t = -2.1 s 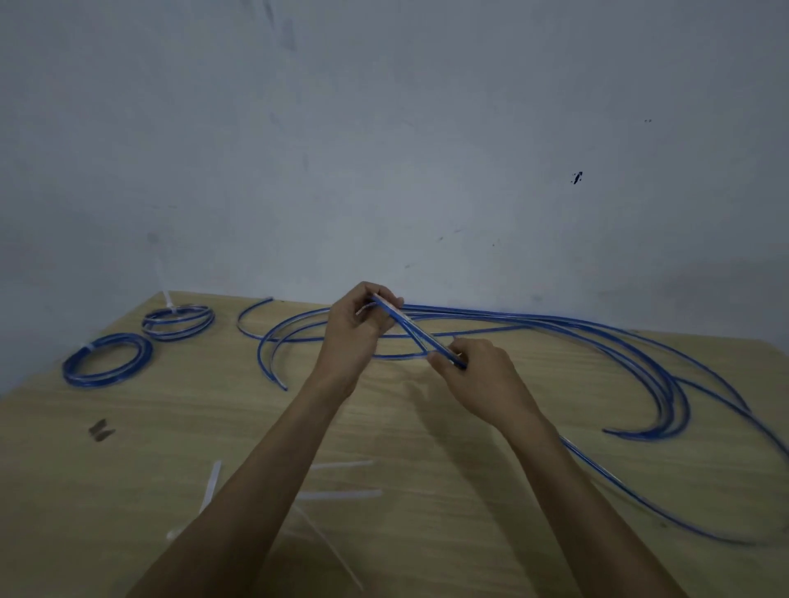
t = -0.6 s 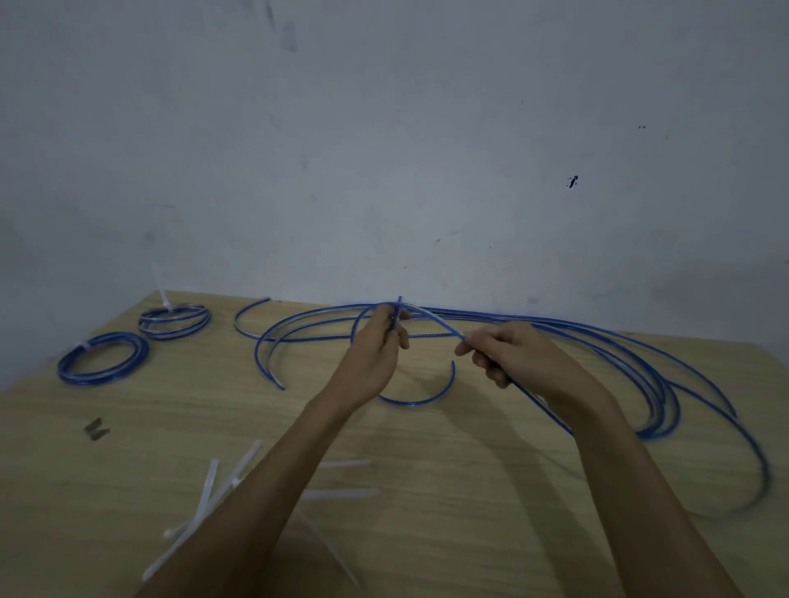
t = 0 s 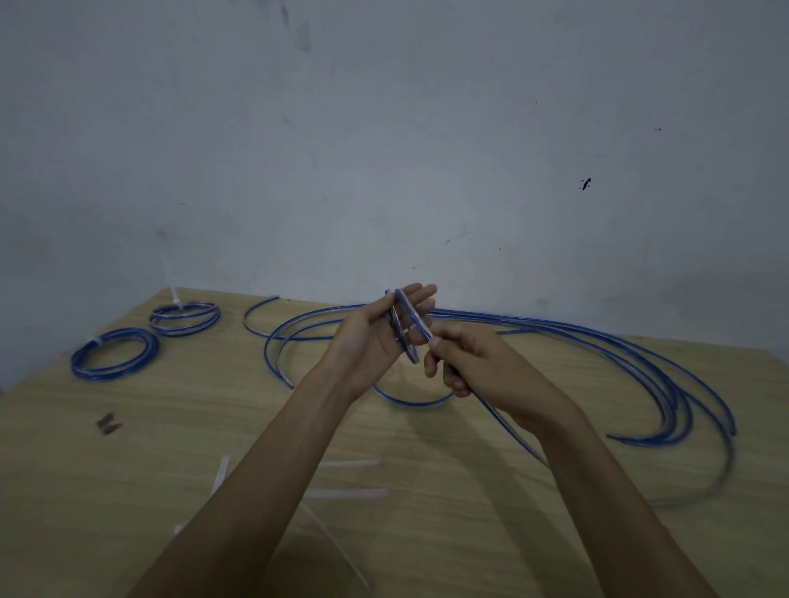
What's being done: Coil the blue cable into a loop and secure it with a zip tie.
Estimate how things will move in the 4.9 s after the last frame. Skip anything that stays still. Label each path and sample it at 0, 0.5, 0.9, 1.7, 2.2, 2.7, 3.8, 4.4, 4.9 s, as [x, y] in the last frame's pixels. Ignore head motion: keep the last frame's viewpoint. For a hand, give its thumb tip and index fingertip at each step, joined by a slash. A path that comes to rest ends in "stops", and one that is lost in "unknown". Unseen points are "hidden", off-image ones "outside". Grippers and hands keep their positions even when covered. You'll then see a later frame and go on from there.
blue cable: [415, 321] [405, 341] [406, 386] [438, 319] [435, 291] [431, 288] [357, 290] [431, 298] [441, 322]
left hand: [396, 294]/[424, 291] [371, 278]/[368, 281] [405, 314]/[393, 325] [435, 339]/[436, 369] [422, 311]/[422, 338] [416, 288]/[437, 318] [318, 246]/[306, 249] [382, 262]/[370, 281] [410, 282]/[396, 300]
right hand: [433, 337]/[412, 343] [416, 369]/[435, 414] [435, 391]/[479, 413] [494, 325]/[471, 327] [465, 321]/[448, 312] [445, 319]/[426, 312] [410, 352]/[401, 381] [475, 324]/[457, 320] [476, 318]/[457, 292]

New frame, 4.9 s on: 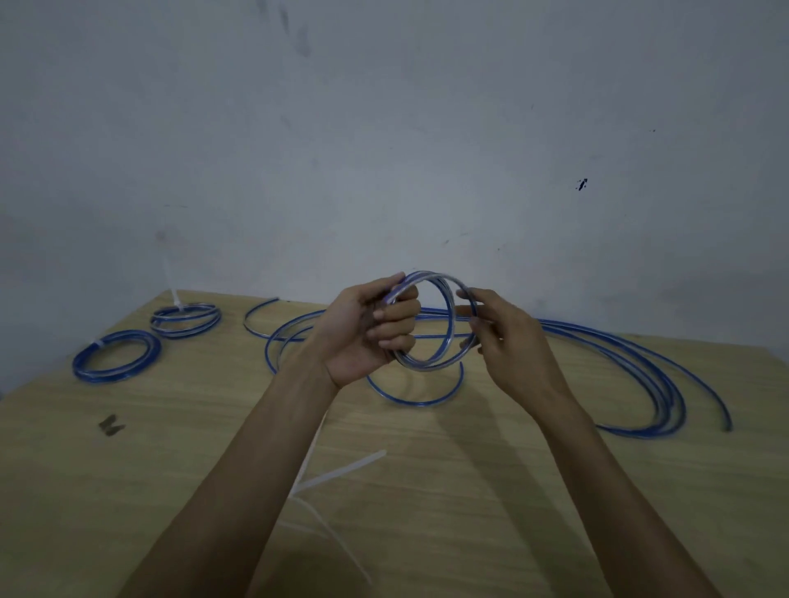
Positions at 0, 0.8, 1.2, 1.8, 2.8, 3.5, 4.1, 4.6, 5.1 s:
blue cable: [441, 321] [431, 350] [427, 371] [420, 355] [419, 379] [441, 379] [430, 381] [408, 406] [307, 396]
left hand: [411, 281]/[396, 300] [431, 307]/[414, 320] [408, 280]/[421, 318] [398, 284]/[405, 319] [415, 320]/[423, 338] [432, 311]/[434, 310] [425, 291]/[419, 340] [404, 309]/[410, 347] [293, 331]/[296, 369]
right hand: [476, 316]/[456, 291] [459, 294]/[453, 330] [441, 298]/[432, 344] [442, 322]/[443, 316] [434, 325]/[418, 318] [461, 324]/[460, 339] [434, 328]/[432, 344] [414, 327]/[424, 352] [312, 352]/[325, 363]

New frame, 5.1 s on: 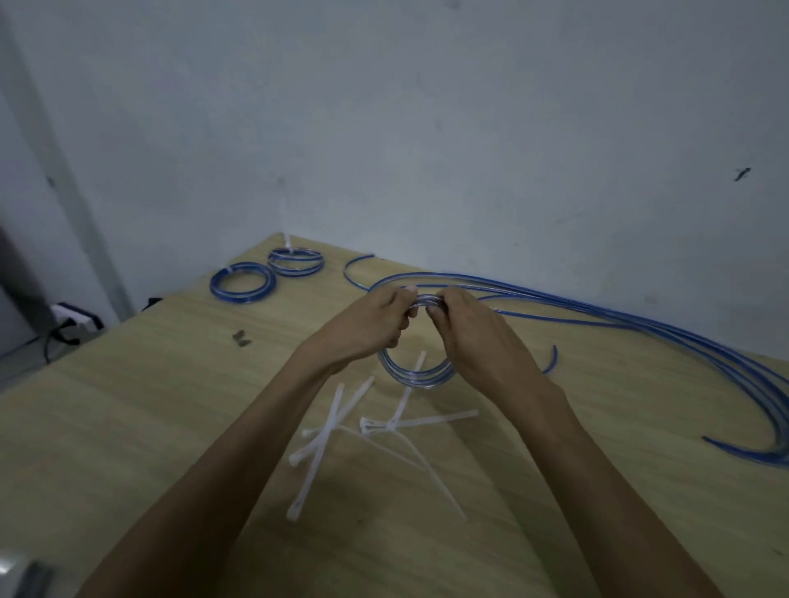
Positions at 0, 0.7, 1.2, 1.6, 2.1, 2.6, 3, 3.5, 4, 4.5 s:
blue cable: [419, 345] [347, 337] [335, 340] [353, 314] [341, 312] [368, 333] [378, 358] [398, 368] [397, 370] [403, 362]
white zip tie: [319, 453] [319, 453] [305, 492] [342, 368] [372, 300] [366, 303] [374, 300] [412, 321] stops
white zip tie: [338, 420] [338, 420] [350, 406] [320, 384] [376, 363] stops
left hand: [415, 283]/[413, 319] [324, 284]/[324, 315] [314, 290]/[309, 318] [323, 278]/[327, 309] [312, 271]/[317, 299] [345, 284]/[355, 307] [374, 294]/[372, 309] [403, 310]/[408, 324] [405, 311]/[408, 327] [405, 310]/[414, 321]
right hand: [429, 306]/[437, 318] [362, 318]/[368, 289] [296, 527]/[285, 508] [329, 374]/[322, 375] [390, 286]/[374, 281] [379, 330]/[368, 324] [384, 320]/[373, 316] [420, 294]/[409, 288] [417, 301]/[407, 293] [417, 294]/[409, 289]

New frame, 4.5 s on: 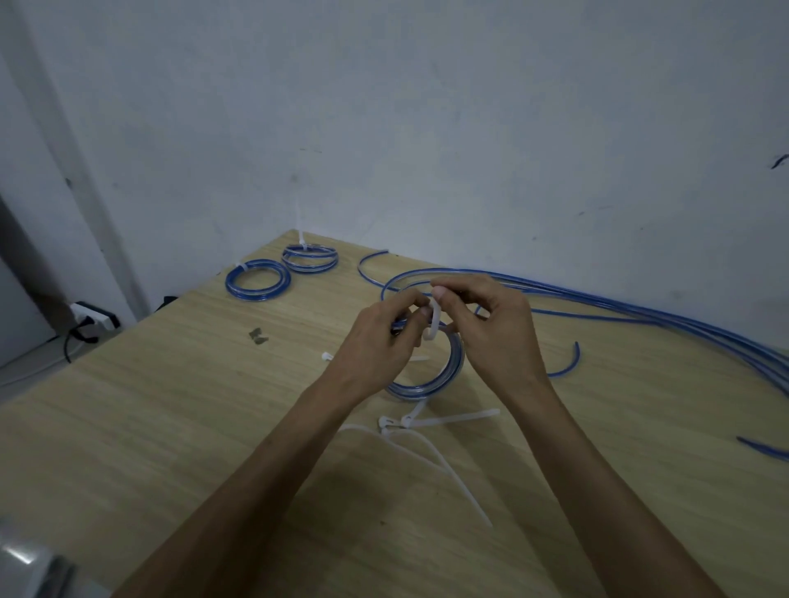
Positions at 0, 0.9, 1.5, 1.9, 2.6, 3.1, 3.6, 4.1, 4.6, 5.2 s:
blue cable: [424, 360] [430, 368] [443, 386] [443, 388] [471, 410] [477, 417] [480, 419] [472, 385] [460, 374] [459, 373]
white zip tie: [434, 318] [437, 322] [459, 322] [460, 321] [482, 325] [480, 333] [488, 333] [472, 304] [462, 299] [465, 292]
left hand: [426, 307]/[435, 318] [431, 307]/[434, 326] [450, 322]/[448, 345] [455, 317]/[458, 329] [474, 346]/[462, 359] [481, 334]/[473, 368] [480, 344]/[475, 377] [456, 334]/[467, 353] [443, 312]/[464, 320] [449, 317]/[455, 323]
right hand: [439, 290]/[431, 284] [445, 295]/[443, 301] [466, 279]/[470, 291] [469, 279]/[472, 288] [492, 269]/[497, 284] [486, 275]/[492, 289] [498, 281]/[496, 296] [471, 299]/[470, 317] [466, 285]/[465, 299] [467, 283]/[464, 295]

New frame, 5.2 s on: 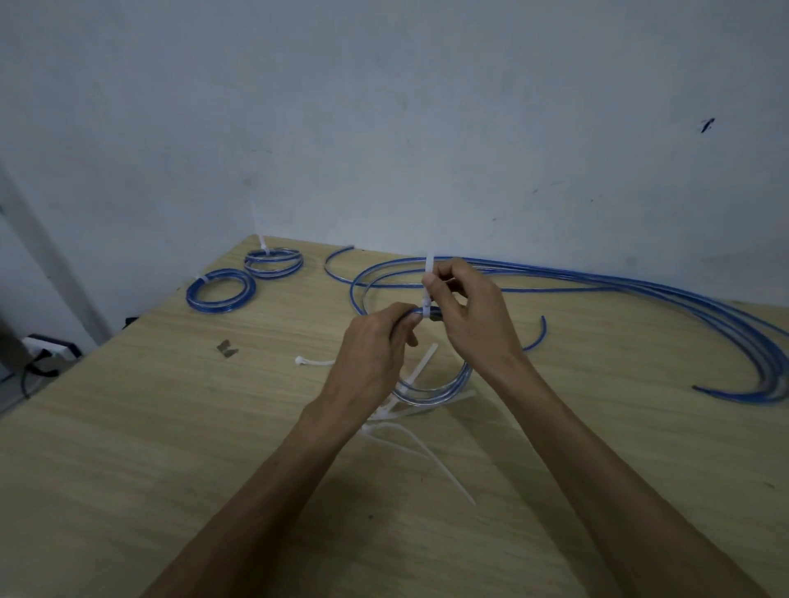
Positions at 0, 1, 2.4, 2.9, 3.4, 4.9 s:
blue cable: [430, 361] [407, 358] [121, 351] [163, 342] stops
blue cable: [557, 275] [557, 275] [557, 275] [557, 275] [545, 278] [497, 315]
white zip tie: [428, 281] [404, 281] hidden [154, 308] stops
left hand: [415, 308]/[422, 313] [394, 305]/[400, 321] [185, 299]/[181, 292] [379, 318]/[378, 317] [437, 319]/[458, 298] [443, 225]/[465, 225]
right hand: [429, 273]/[427, 285] [405, 294]/[401, 291] [235, 315]/[230, 316] [432, 315]/[428, 317] [472, 322]/[470, 328] [498, 268]/[497, 270]

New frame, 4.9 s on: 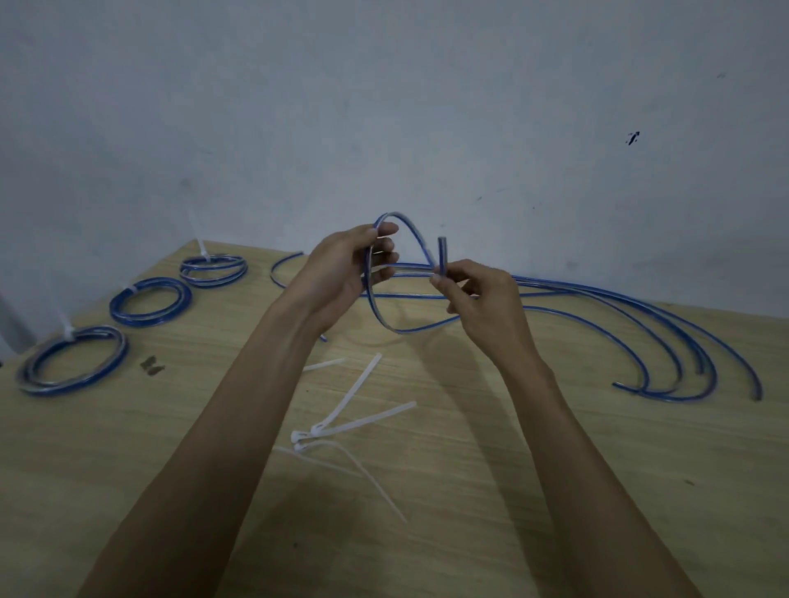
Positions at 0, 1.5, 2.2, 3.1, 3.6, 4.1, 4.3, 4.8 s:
blue cable: [450, 319] [466, 292] [504, 294] [473, 310] [482, 310] [448, 272] [433, 246] [432, 211]
left hand: [377, 232]/[399, 233] [397, 228]/[399, 251] [456, 288]/[438, 312] [444, 364]/[425, 378] [442, 363]/[430, 377] [413, 292]/[408, 324] [411, 270]/[409, 299] [414, 216]/[414, 263]
right hand: [434, 276]/[433, 277] [441, 287]/[438, 290] [483, 286]/[472, 307] [494, 335]/[493, 316] [432, 339]/[427, 305] [467, 270]/[465, 281] [478, 264]/[457, 260] [444, 221]/[426, 231]

